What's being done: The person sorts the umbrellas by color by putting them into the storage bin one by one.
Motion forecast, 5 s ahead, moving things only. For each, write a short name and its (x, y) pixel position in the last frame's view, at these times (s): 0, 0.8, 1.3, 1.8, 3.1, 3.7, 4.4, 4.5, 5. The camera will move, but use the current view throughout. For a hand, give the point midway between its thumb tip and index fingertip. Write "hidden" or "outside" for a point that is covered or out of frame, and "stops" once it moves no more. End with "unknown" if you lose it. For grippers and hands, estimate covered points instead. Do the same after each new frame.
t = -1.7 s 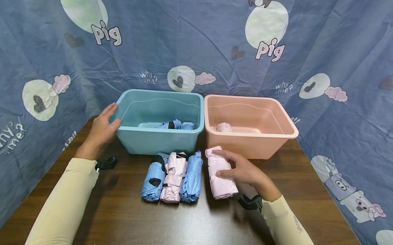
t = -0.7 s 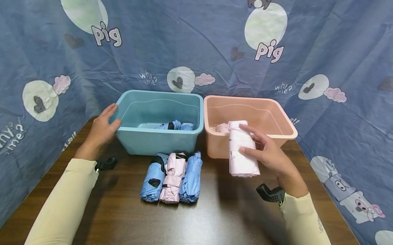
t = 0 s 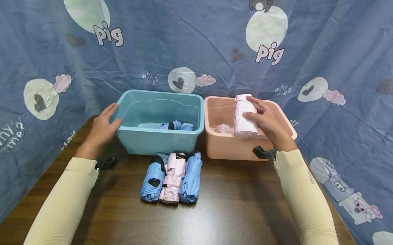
pale pink folded umbrella: (246, 116) (244, 119) (245, 123) (241, 125) (235, 130) stops
right hand: (239, 105) (237, 111) (238, 115) (239, 116) (239, 107) (227, 116) (207, 139) (203, 143) (197, 151)

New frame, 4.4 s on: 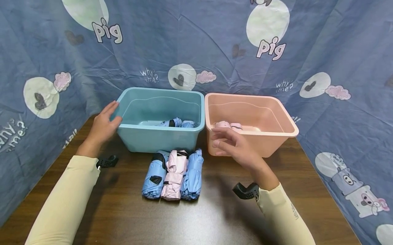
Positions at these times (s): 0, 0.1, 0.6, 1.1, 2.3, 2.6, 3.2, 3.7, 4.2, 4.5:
loosely folded blue umbrella: (193, 176) (193, 176) (193, 176) (193, 176) (193, 177) (196, 177) (201, 177) (203, 173) (195, 133) (180, 112)
right hand: (207, 136) (204, 140) (198, 149) (195, 153) (186, 157) (188, 157) (194, 156) (195, 149) (189, 110) (178, 91)

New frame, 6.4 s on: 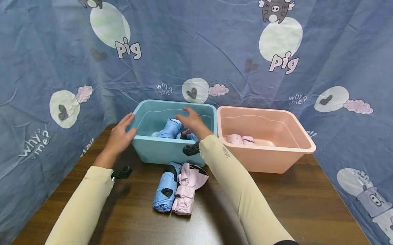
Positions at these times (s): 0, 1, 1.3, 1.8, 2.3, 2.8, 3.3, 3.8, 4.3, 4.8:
right hand: (174, 111) (173, 109) (177, 113) (187, 138) (190, 165) (191, 173) (187, 176) (179, 175) (178, 177) (181, 178)

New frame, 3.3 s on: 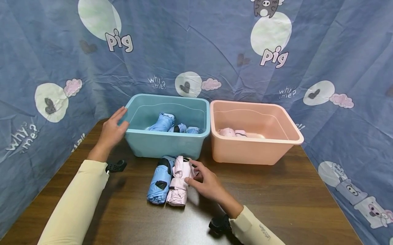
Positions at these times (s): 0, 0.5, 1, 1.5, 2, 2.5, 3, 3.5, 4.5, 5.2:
pink and black folded umbrella: (180, 181) (179, 181) (180, 181) (181, 182) (184, 180) (189, 182) (209, 174) (239, 140) (262, 116) (270, 124)
right hand: (182, 169) (173, 169) (173, 171) (176, 172) (178, 169) (184, 171) (206, 162) (236, 130) (259, 108) (262, 118)

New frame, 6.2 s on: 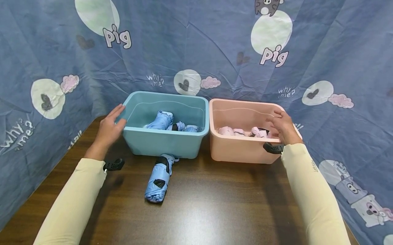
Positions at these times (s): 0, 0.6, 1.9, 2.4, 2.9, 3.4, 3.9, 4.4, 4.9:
blue and black folded umbrella: (158, 180) (158, 180) (158, 180) (158, 180) (158, 180) (157, 181) (156, 181) (162, 181) (167, 182)
right hand: (264, 114) (260, 105) (204, 135) (178, 153) (159, 157) (154, 163) (150, 164) (150, 173) (153, 175)

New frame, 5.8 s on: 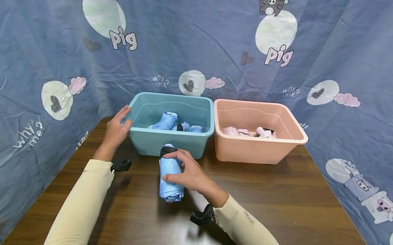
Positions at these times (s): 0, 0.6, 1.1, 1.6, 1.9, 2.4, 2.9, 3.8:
blue and black folded umbrella: (171, 174) (167, 154) (158, 114) (150, 106) (148, 108) (148, 112) (150, 116) (154, 126)
right hand: (158, 166) (154, 145) (145, 104) (141, 93) (140, 95) (139, 101) (142, 106) unknown

